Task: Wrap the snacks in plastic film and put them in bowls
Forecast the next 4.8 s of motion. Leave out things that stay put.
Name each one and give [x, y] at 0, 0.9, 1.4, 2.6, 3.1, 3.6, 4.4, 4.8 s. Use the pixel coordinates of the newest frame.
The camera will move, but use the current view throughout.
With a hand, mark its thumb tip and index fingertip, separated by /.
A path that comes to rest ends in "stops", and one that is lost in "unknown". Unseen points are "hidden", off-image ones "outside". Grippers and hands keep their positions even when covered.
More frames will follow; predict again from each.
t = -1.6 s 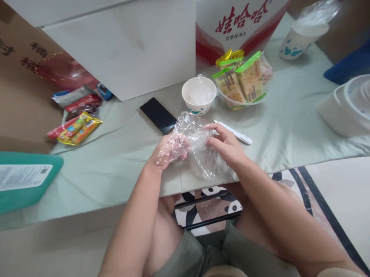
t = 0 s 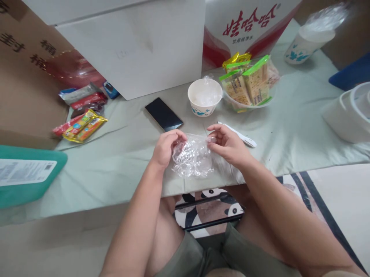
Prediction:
clear plastic film: [194, 156] [194, 151] [194, 150] [194, 148] [198, 143] [202, 138] [205, 136] [201, 137]
left hand: [181, 138]/[184, 138] [192, 141]/[190, 139] [194, 141]/[192, 141] [180, 135]/[184, 142] [194, 147]/[186, 133] [195, 138]/[187, 139] [203, 138]/[195, 137] [204, 136]/[199, 140]
right hand: [207, 147]/[207, 132] [201, 145]/[202, 143] [201, 145]/[202, 144] [214, 140]/[213, 146] [205, 144]/[211, 143] [209, 143]/[216, 142] [207, 138]/[215, 139] [207, 140]/[206, 137]

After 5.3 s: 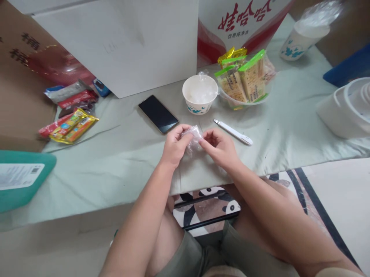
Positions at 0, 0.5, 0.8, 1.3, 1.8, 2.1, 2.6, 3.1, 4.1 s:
clear plastic film: [194, 137] [215, 134] [215, 118] hidden hidden hidden hidden hidden [202, 93]
clear plastic film: hidden [73, 130] [73, 130] [73, 130] [73, 130] [73, 130] [72, 124] [188, 138] [186, 132]
yellow and orange snack bar: [79, 129] [79, 129] [79, 129] [79, 129] [79, 129] [79, 129] [78, 130] [186, 141] [195, 132]
brown snack bar: [52, 128] [52, 128] [52, 128] [52, 128] [52, 128] [52, 128] [57, 121] [178, 135] [184, 123]
left hand: [194, 134]/[194, 132] [173, 128]/[173, 129] [162, 129]/[163, 130] [153, 127]/[154, 128] [107, 134]/[105, 137] [97, 145]/[91, 151] [94, 146]/[89, 150] [138, 126]/[136, 134] [189, 122]/[184, 117]
right hand: [198, 140]/[204, 138] [215, 136]/[223, 136] [217, 120]/[224, 121] [202, 102]/[202, 103] unknown

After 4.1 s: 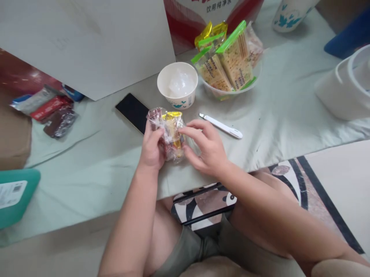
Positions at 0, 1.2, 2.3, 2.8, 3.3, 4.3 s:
clear plastic film: [165, 135] hidden [153, 117] [154, 133] [150, 152] [159, 152]
white utility knife: [221, 126] [194, 138] [182, 138] [210, 123] [222, 131] [222, 131]
yellow and orange snack bar: [173, 135] hidden [150, 115] [140, 133] [128, 154] [142, 157]
brown snack bar: [157, 127] hidden [134, 118] [140, 145] [145, 168] [148, 167]
right hand: [185, 147]/[173, 136] [190, 130]/[192, 135] [182, 141]/[191, 143] [208, 128]/[213, 128] [142, 178]/[137, 169] [162, 155]/[160, 144]

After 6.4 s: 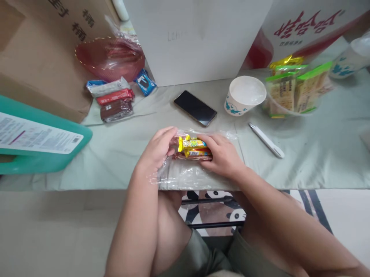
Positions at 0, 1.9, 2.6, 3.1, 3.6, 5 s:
yellow snack bar: [194, 143] [313, 64] [369, 70] [322, 83] [361, 73] [361, 73]
yellow snack bar: hidden hidden [349, 39] [342, 41] [326, 56] [300, 96]
yellow and orange snack bar: [195, 153] [307, 74] [349, 51] [342, 55] [325, 67] [307, 77]
brown snack bar: [191, 158] [312, 59] outside [366, 30] [343, 44] [322, 47]
left hand: [181, 129]/[176, 137] [323, 83]/[301, 78] [352, 48]/[339, 42] [355, 43]/[329, 44] [335, 57]/[315, 59] [314, 66]/[298, 64]
right hand: [202, 158]/[196, 137] [273, 96]/[306, 66] [330, 89]/[356, 64] [312, 102]/[311, 94] [350, 88]/[344, 80] [288, 96]/[287, 96]

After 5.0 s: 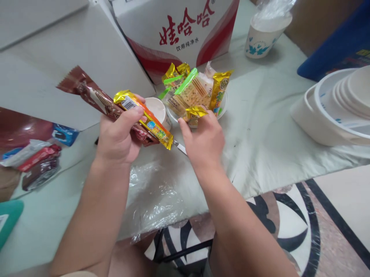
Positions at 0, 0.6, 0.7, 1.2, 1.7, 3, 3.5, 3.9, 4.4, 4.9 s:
yellow snack bar: [197, 113] [198, 111] [198, 110] [192, 111] hidden [173, 104] [177, 99] [173, 96] [169, 94] [168, 100]
yellow and orange snack bar: [146, 119] [150, 113] [152, 111] [168, 107] [184, 123] [162, 115] [165, 103] [170, 110] [165, 109] [158, 108]
brown snack bar: [104, 104] [108, 95] [107, 90] [126, 85] [166, 107] [129, 104] [135, 77] [145, 95] [134, 81] [131, 78]
left hand: [146, 106]/[142, 102] [152, 98]/[145, 95] [155, 97]/[148, 92] [171, 90]/[162, 88] [192, 133]/[192, 112] [166, 128]/[169, 118] [173, 98]/[173, 89] [177, 112]/[175, 100] [165, 94]/[165, 88] [157, 90]/[159, 84]
right hand: [181, 119]/[187, 116] [196, 113]/[210, 87] [200, 113]/[209, 86] [203, 119]/[203, 107] [200, 111]/[198, 90] [179, 120]/[169, 85] [178, 124]/[181, 83] [177, 124]/[175, 94] [183, 128]/[178, 118] [184, 123]/[181, 128]

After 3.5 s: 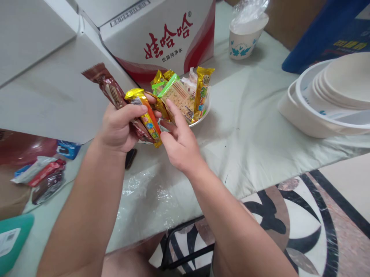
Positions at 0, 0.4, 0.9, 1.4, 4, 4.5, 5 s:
yellow snack bar: [162, 109] [159, 106] [156, 104] [155, 110] [148, 109] stops
yellow and orange snack bar: [147, 115] [154, 120] [148, 121] [144, 119] [229, 104] [198, 104] [199, 105]
brown snack bar: [116, 96] [129, 110] [116, 100] [115, 96] hidden [180, 69] [180, 69]
left hand: [152, 110]/[154, 102] [161, 121]/[159, 111] [146, 107]/[146, 102] [140, 103]/[143, 98] [188, 63]/[198, 58] [185, 98]/[192, 94] [203, 103]/[209, 105]
right hand: [165, 132]/[162, 94] [164, 132]/[159, 104] [172, 135]/[167, 125] [172, 130]/[170, 135] [213, 106]/[213, 103] [197, 118]/[198, 100] [199, 116]/[200, 101]

